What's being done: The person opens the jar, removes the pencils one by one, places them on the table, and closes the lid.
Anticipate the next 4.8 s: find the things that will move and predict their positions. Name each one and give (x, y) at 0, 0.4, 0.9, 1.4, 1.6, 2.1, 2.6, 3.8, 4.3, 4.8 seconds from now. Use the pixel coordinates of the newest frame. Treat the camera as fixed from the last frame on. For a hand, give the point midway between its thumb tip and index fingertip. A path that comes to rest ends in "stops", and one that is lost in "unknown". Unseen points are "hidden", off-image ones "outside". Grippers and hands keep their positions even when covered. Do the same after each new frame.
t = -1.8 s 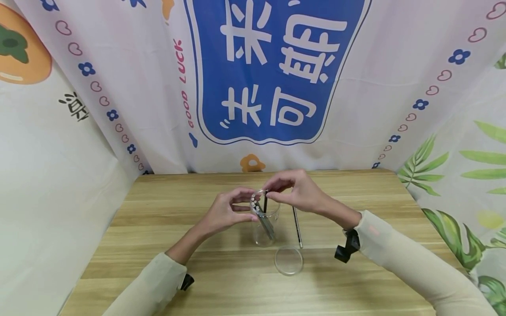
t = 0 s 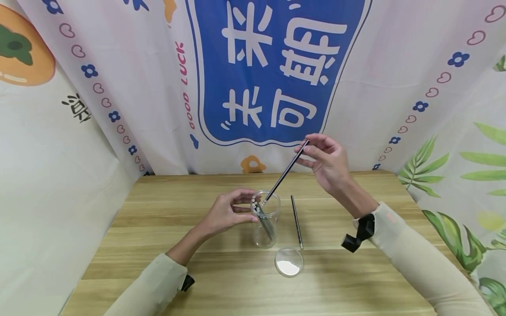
dark blue pencil: (285, 174) (298, 164) (309, 173) (315, 183) (315, 188) (309, 203) (306, 214) (303, 221) stops
right hand: (297, 143) (309, 132) (311, 136) (309, 149) (307, 156) (301, 174) (296, 185) (290, 194) stops

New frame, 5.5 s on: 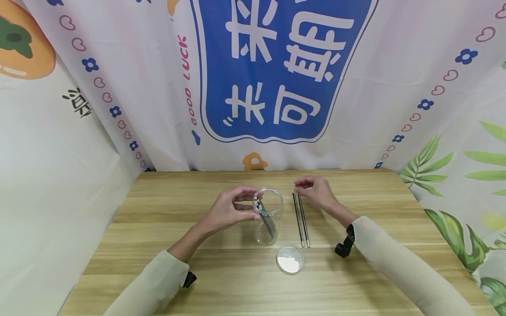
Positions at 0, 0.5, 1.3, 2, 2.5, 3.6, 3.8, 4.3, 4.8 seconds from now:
right hand: (288, 188) (288, 181) (274, 188) (261, 201) (258, 205) (255, 207) (255, 206) (254, 205) (256, 197)

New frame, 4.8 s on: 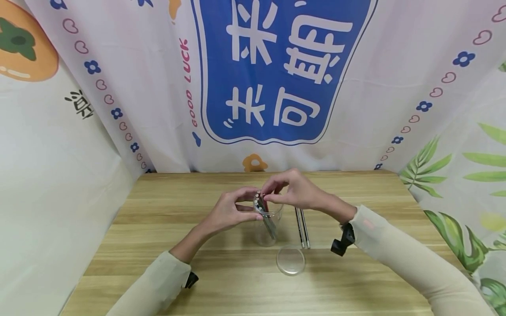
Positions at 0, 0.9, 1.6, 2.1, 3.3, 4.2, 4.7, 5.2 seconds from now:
red pencil: (266, 209) (273, 199) (279, 189) (285, 179) (309, 169) (319, 187) (316, 203) (313, 214)
right hand: (257, 197) (265, 176) (275, 162) (285, 147) (314, 134) (312, 156) (307, 172) (302, 184)

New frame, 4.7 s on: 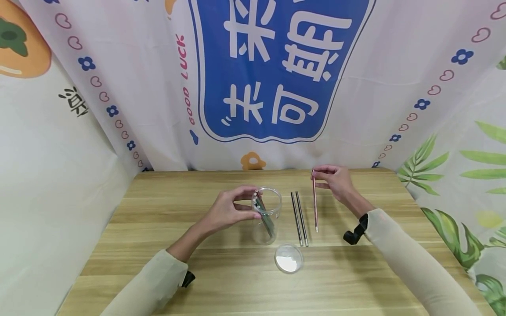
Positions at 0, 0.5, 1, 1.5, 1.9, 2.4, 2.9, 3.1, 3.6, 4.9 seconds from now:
red pencil: (315, 201) (311, 212) (309, 217) stops
right hand: (305, 171) (300, 183) (297, 188) (295, 190) (294, 192) (293, 192) (293, 192) (293, 193) (293, 192) (286, 180)

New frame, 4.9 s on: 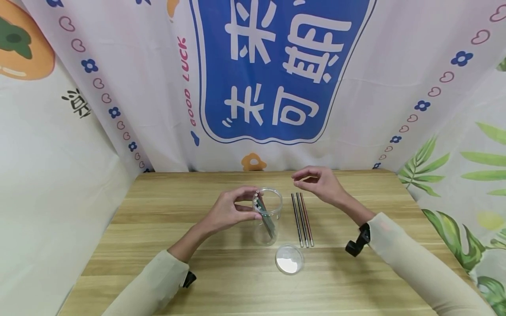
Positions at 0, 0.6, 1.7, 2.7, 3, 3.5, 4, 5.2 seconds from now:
teal pencil: hidden hidden hidden hidden hidden hidden (265, 213) (268, 202)
right hand: (287, 181) (276, 182) (256, 206) (253, 211) (253, 209) (252, 204) (252, 199) (262, 183)

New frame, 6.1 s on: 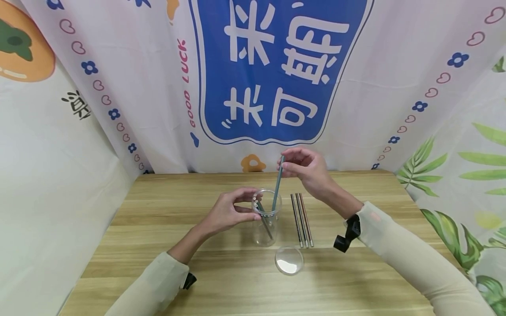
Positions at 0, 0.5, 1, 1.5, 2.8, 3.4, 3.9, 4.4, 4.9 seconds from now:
teal pencil: (277, 188) (282, 180) (288, 171) (299, 170) (316, 198) (315, 209) (314, 214) (313, 217) (312, 218)
right hand: (274, 161) (286, 148) (297, 140) (306, 139) (306, 168) (303, 180) (302, 186) (300, 191) (298, 194)

